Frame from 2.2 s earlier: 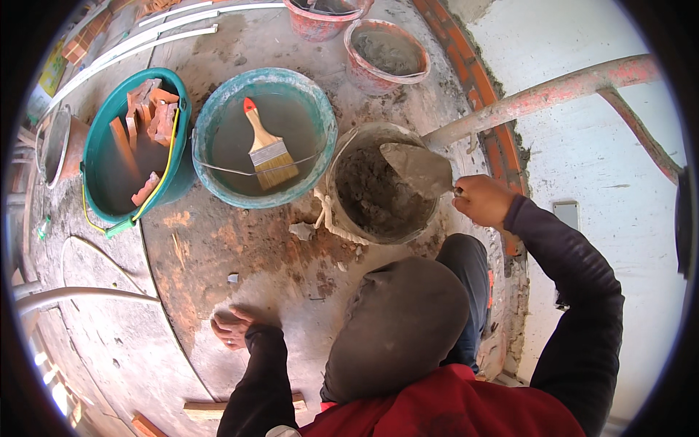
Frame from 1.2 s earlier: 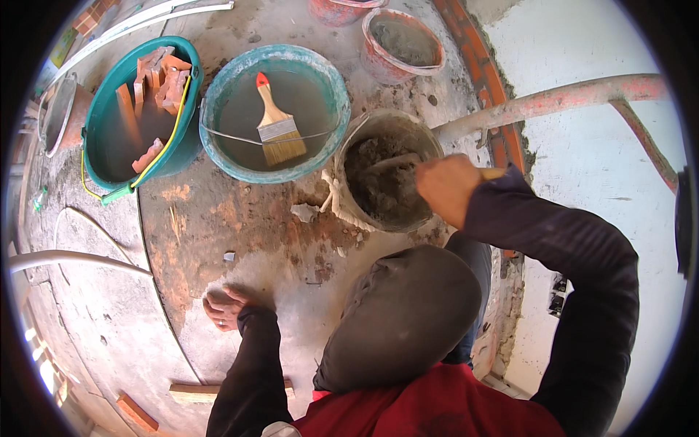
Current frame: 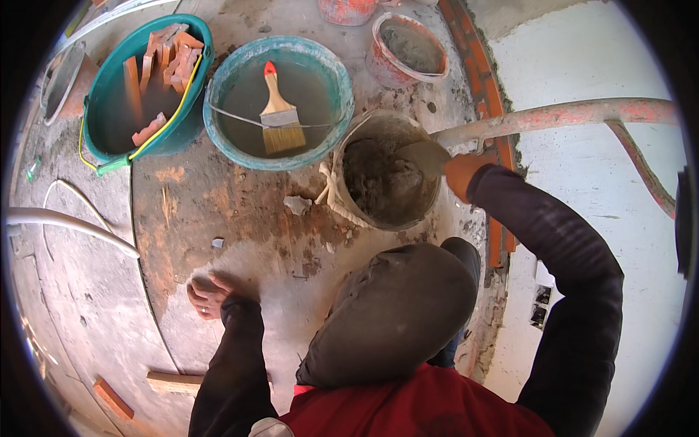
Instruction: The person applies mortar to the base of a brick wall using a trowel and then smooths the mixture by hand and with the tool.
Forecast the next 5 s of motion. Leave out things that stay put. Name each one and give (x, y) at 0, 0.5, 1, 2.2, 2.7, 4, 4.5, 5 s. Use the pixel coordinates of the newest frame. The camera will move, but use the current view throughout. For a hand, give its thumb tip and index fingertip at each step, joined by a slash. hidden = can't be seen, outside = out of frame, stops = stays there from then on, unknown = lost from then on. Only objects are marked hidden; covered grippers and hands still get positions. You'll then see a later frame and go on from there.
metal trowel with wooden handle: (429, 157) (423, 148) (427, 154) (398, 210) (426, 163) (405, 163) (375, 175) (386, 175)
right hand: (457, 182)/(458, 184) (449, 176)/(451, 174) (452, 165)/(455, 163) (421, 199)/(431, 209) (459, 181)/(457, 176) (435, 186)/(438, 183) (419, 192)/(422, 190) (411, 201)/(411, 202)

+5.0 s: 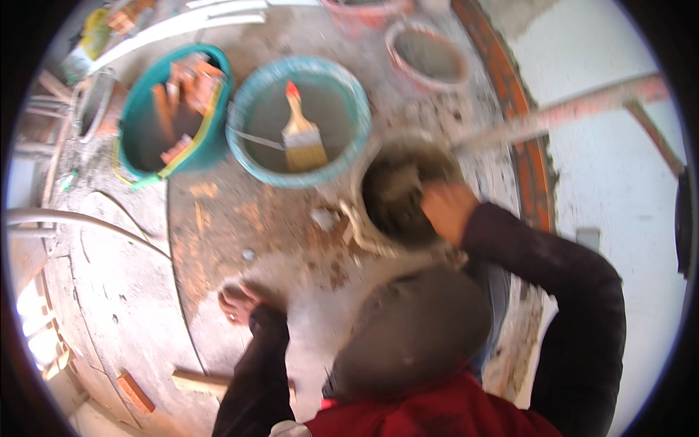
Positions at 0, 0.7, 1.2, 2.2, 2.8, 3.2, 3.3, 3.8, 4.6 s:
metal trowel with wooden handle: (408, 186) (415, 189) (413, 187) (434, 188) (428, 162) (439, 179) (439, 147) (457, 168) (444, 204)
right hand: (435, 212)/(435, 213) (433, 214)/(433, 211) (439, 208)/(438, 205) (462, 217)/(467, 218) (451, 184)/(457, 184) (474, 203)/(476, 203) (463, 184)/(466, 185) (489, 201)/(489, 198) (460, 212)/(475, 215)

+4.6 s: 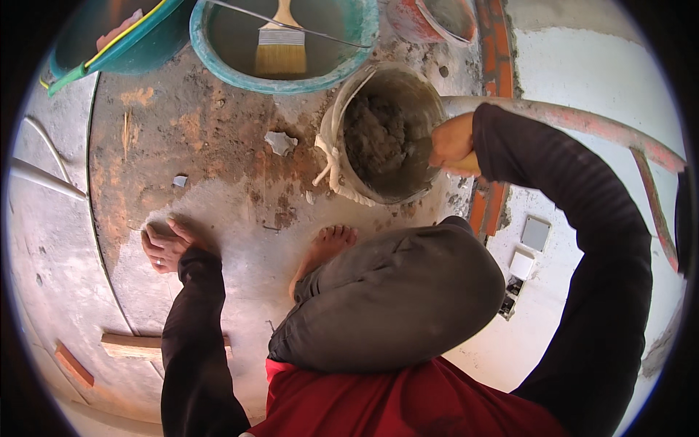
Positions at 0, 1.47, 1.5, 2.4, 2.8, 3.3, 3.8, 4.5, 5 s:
metal trowel with wooden handle: (419, 153) (404, 158) (400, 161) (404, 145) (397, 145) (396, 142) (375, 155) (416, 118) (421, 134)
right hand: (436, 165)/(449, 173) (426, 166)/(439, 166) (420, 166)/(437, 170) (435, 155)/(452, 161) (435, 161)/(447, 157) (422, 161)/(435, 159) (397, 171)/(415, 176) (446, 170)/(450, 160) (457, 154)/(467, 153)

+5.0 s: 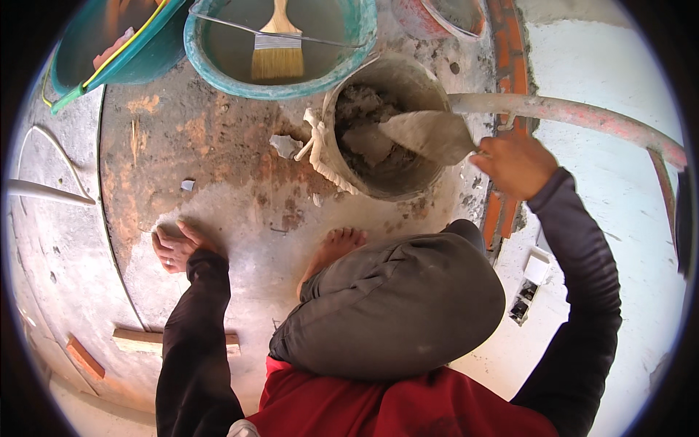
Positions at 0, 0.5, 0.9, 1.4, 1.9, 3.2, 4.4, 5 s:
metal trowel with wooden handle: (439, 137) (402, 156) (426, 136) (419, 131) (433, 121) (425, 148) (436, 122) (403, 155)
right hand: (476, 159)/(487, 157) (429, 176)/(445, 180) (458, 175)/(468, 165) (455, 146)/(473, 158) (475, 145)/(490, 150) (454, 167)/(472, 162) (479, 142)/(491, 150) (428, 167)/(445, 177)

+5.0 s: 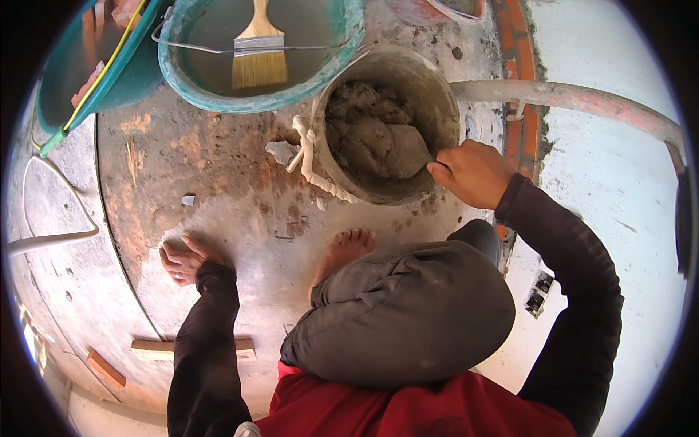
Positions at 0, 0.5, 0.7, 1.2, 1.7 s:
metal trowel with wooden handle: (404, 153) (423, 131) (427, 137) (434, 127) (400, 156)
right hand: (431, 164)/(450, 173) (458, 166)/(465, 159) (463, 170)/(471, 162) (477, 146)/(493, 147) (430, 172)/(451, 177)

